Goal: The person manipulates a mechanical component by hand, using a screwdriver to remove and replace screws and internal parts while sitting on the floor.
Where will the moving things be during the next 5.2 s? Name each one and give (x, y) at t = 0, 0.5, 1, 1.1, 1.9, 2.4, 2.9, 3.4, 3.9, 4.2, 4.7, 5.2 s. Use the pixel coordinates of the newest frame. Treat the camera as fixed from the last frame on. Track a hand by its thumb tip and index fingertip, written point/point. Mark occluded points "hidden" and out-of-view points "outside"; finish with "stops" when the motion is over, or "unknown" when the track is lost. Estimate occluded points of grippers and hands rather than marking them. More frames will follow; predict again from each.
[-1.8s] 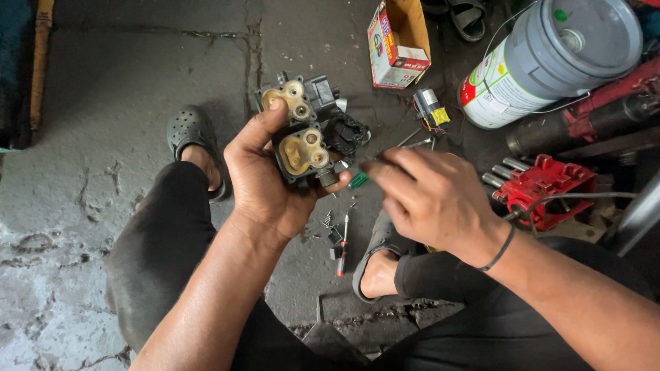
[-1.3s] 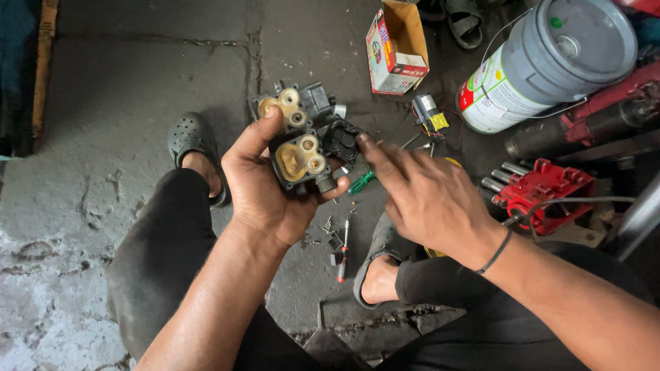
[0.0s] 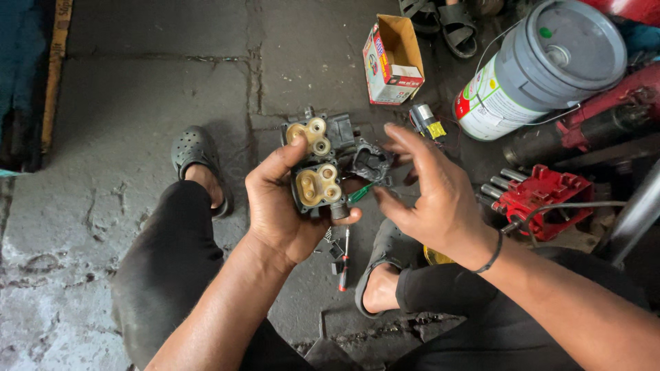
black valve body with tan inserts: (318, 165) (319, 163) (331, 170) (331, 171) (331, 170) (312, 162) (311, 161) (310, 161) (310, 164) (316, 166) (321, 164) (311, 160)
square black cover plate: (371, 163) (385, 165) (367, 178) (367, 178) (379, 177) (379, 170) (375, 168) (373, 166) (370, 167) (373, 168) (373, 168) (361, 174)
left hand: (295, 139)/(339, 140) (311, 146)/(337, 144) (335, 160)/(353, 151) (336, 163)/(352, 152) (322, 153)/(352, 148) (294, 151)/(329, 136) (293, 149)/(336, 134) (292, 148)/(334, 136) (291, 148)/(338, 134) (301, 150)/(335, 139) (307, 149)/(333, 143) (294, 142)/(326, 130)
right hand: (378, 194)/(394, 125) (392, 196)/(417, 122) (379, 211)/(396, 134) (380, 209)/(397, 134) (395, 205)/(408, 140) (396, 195)/(396, 142) (394, 193)/(387, 161) (391, 194)/(404, 165) (375, 205)/(370, 142) (373, 204)/(363, 150) (367, 203)/(358, 182) (387, 198)/(375, 164)

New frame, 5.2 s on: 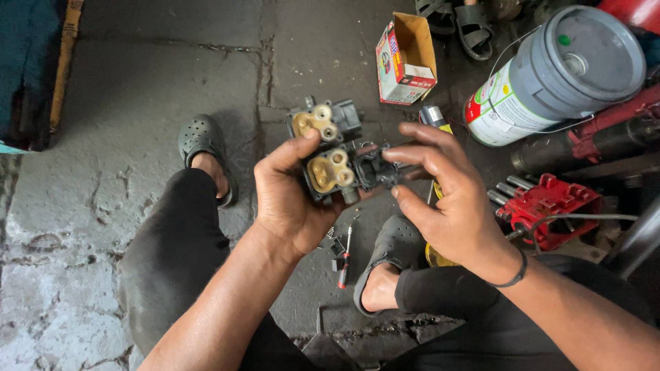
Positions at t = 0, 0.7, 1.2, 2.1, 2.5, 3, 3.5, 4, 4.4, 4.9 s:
black valve body with tan inserts: (326, 150) (307, 139) (334, 154) (343, 158) (344, 158) (343, 158) (343, 159) (339, 155) (336, 155) (334, 157)
square black cover plate: (375, 168) (361, 149) (375, 164) stops
left hand: (310, 132)/(342, 121) (289, 125)/(322, 111) (324, 136)/(348, 134) (335, 138)/(361, 139) (333, 141)/(358, 143) (336, 140)/(357, 142) (336, 143)/(354, 146) (328, 139)/(355, 138) (327, 141)/(352, 137) (329, 143)/(342, 143)
right hand: (399, 194)/(390, 159) (383, 211)/(377, 158) (364, 245)/(348, 169) (352, 233)/(348, 162) (359, 231)/(357, 168) (358, 227)/(355, 172) (358, 222)/(355, 185) (351, 243)/(338, 186) (362, 237)/(361, 173) (360, 228)/(352, 191)

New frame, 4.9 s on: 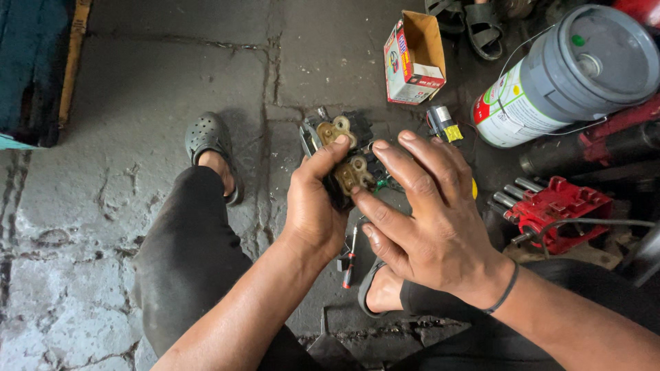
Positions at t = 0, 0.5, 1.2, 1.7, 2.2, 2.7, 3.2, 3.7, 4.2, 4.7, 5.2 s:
black valve body with tan inserts: (342, 156) (348, 154) (361, 161) (362, 163) (360, 165) (359, 167) (358, 164) (363, 166) (348, 156) (343, 153) (362, 165)
square black cover plate: (387, 166) (386, 167) (396, 171) hidden hidden hidden (394, 177) (403, 188) (408, 183) (424, 170) (403, 170)
left hand: (337, 142)/(350, 142) (339, 139)/(365, 137) (357, 146)/(371, 148) (359, 148)/(371, 150) (362, 151)/(369, 148) (364, 154)/(368, 148) (354, 149)/(374, 150) (356, 148)/(379, 150) (343, 141)/(365, 137) (334, 138)/(358, 137) (337, 133)/(373, 143)
right hand: (368, 229)/(361, 191) (398, 201)/(395, 172) (392, 202)/(395, 188) (392, 201)/(394, 190) (394, 200)/(396, 188) (392, 200)/(395, 187) (413, 178)/(412, 154) (420, 164)/(392, 173) (429, 169)/(405, 183) (452, 161)/(416, 167) (412, 199)/(418, 163)

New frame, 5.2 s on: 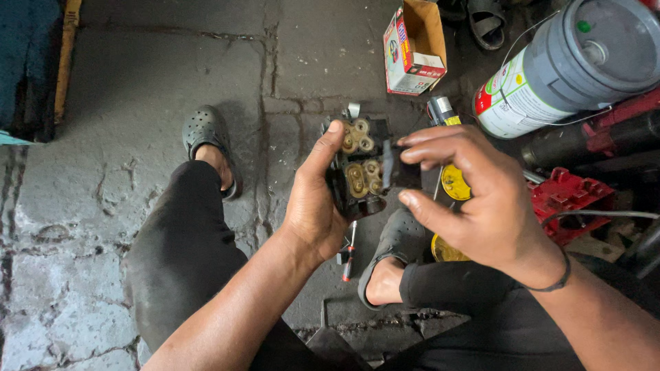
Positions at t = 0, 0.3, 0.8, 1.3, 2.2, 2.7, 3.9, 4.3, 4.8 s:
black valve body with tan inserts: (359, 162) (361, 167) (367, 170) (369, 172) (368, 167) (369, 175) (368, 177) (369, 155) (379, 150)
square black cover plate: (400, 167) (382, 180) (377, 186) (376, 187) (378, 187) (375, 174) (370, 175) (378, 172) (390, 178)
left hand: (332, 129)/(369, 139) (329, 128)/(368, 140) (337, 130)/(371, 142) (341, 131)/(376, 146) (369, 148)/(389, 156) (359, 143)/(386, 152) (358, 144)/(389, 156) (381, 173)/(373, 137) (404, 199)/(376, 136)
right hand: (409, 196)/(415, 160) (389, 209)/(388, 171) (385, 214)/(384, 174) (386, 215)/(384, 184) (384, 210)/(379, 178) (394, 195)/(381, 165) (391, 195)/(370, 173) (404, 198)/(411, 139) (420, 193)/(442, 121)

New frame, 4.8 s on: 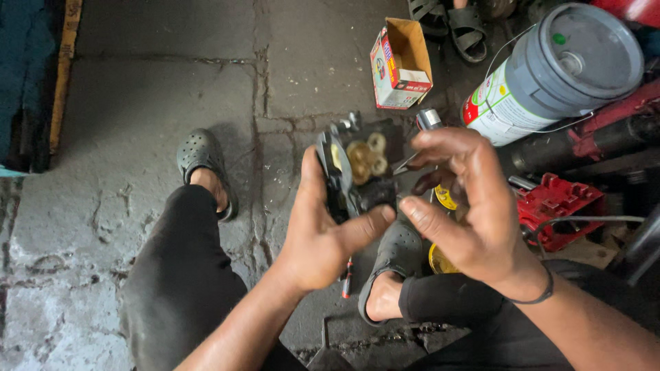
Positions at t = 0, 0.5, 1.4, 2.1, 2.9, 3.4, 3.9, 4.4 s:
black valve body with tan inserts: (361, 170) (402, 193) (408, 181) (410, 192) (376, 167) (335, 133) (352, 127) (368, 114)
square black cover plate: (373, 196) (390, 226) (394, 214) (396, 225) (372, 202) (344, 160) (357, 157) (364, 151)
left hand: (388, 216)/(358, 157) (398, 253)/(387, 156) (403, 247)/(383, 167) (404, 254)/(387, 173) (389, 226)/(369, 171) (366, 162)/(344, 141) (379, 155)/(351, 140) (390, 173)/(341, 139)
right hand: (403, 210)/(418, 140) (406, 242)/(395, 193) (407, 231)/(402, 175) (408, 239)/(408, 189) (405, 211)/(408, 155) (386, 210)/(380, 180) (390, 200)/(388, 160) (399, 197)/(396, 167)

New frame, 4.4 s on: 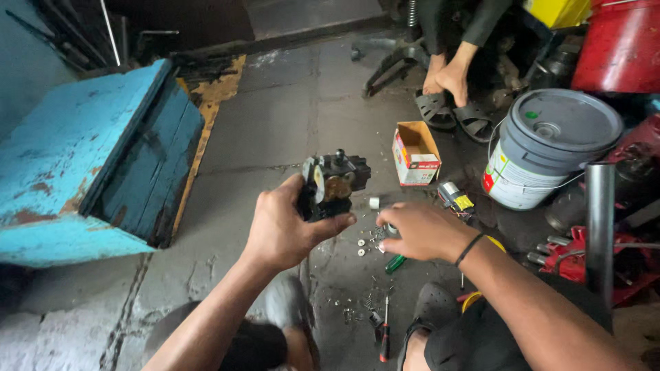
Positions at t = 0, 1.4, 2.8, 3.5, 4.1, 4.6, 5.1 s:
black valve body with tan inserts: (332, 185) (275, 183) (291, 192) (302, 181) (294, 193) (271, 183) (291, 188)
square black cover plate: (332, 209) (284, 204) (297, 210) (308, 197) (301, 207) (281, 196) (301, 201)
left hand: (348, 222)/(319, 203) (293, 196)/(291, 196) (303, 201)/(307, 199) (315, 190)/(312, 197) (310, 198)/(305, 208) (284, 182)/(287, 193) (294, 180)/(305, 194)
right hand: (384, 247)/(383, 223) (368, 283)/(372, 281) (349, 289)/(355, 281) (363, 263)/(368, 266) (349, 265)/(346, 265) (366, 173)/(367, 195) (360, 185)/(365, 206)

